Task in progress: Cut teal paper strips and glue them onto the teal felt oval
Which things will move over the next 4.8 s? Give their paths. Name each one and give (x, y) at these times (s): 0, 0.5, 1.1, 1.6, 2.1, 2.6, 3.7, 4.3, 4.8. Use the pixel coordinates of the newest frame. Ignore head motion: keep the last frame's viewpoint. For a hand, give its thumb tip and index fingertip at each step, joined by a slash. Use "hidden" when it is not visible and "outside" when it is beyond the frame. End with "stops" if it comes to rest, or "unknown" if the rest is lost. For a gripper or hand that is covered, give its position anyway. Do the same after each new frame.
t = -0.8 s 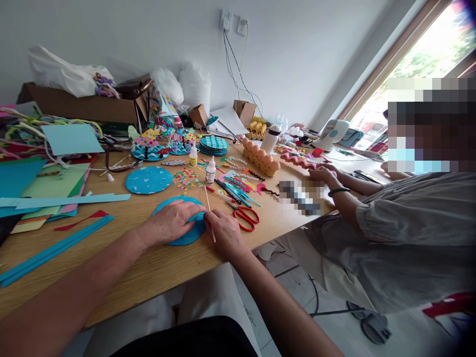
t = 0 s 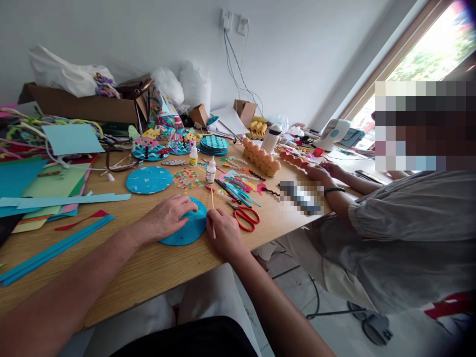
thin wooden stick: (213, 214) (209, 214) (224, 224) (223, 266) (226, 272) (218, 283) (210, 268) (201, 264) (200, 265)
wavy teal paper strip: (193, 215) (196, 217) (196, 221) (195, 220) (190, 213) (186, 213) stops
left hand: (188, 215)/(196, 214) (194, 215)/(202, 217) (195, 214)/(199, 220) (194, 215)/(200, 221) (190, 214)/(197, 212) (187, 213)/(193, 211) (179, 211)/(185, 207) (175, 220)/(180, 214) (176, 218)/(181, 216)
right hand: (208, 219)/(206, 221) (205, 219)/(202, 222) (219, 228)/(214, 231) (221, 270)/(213, 264) (224, 276)/(213, 274) (218, 285)/(206, 280) (207, 273)/(197, 270) (197, 266)/(187, 266) (198, 267)/(187, 267)

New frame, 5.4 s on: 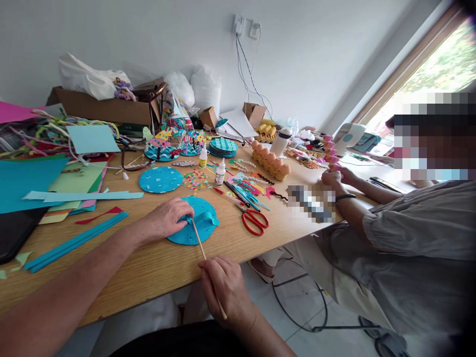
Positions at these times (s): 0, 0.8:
left hand: (187, 221)/(192, 221) (168, 226)/(175, 219)

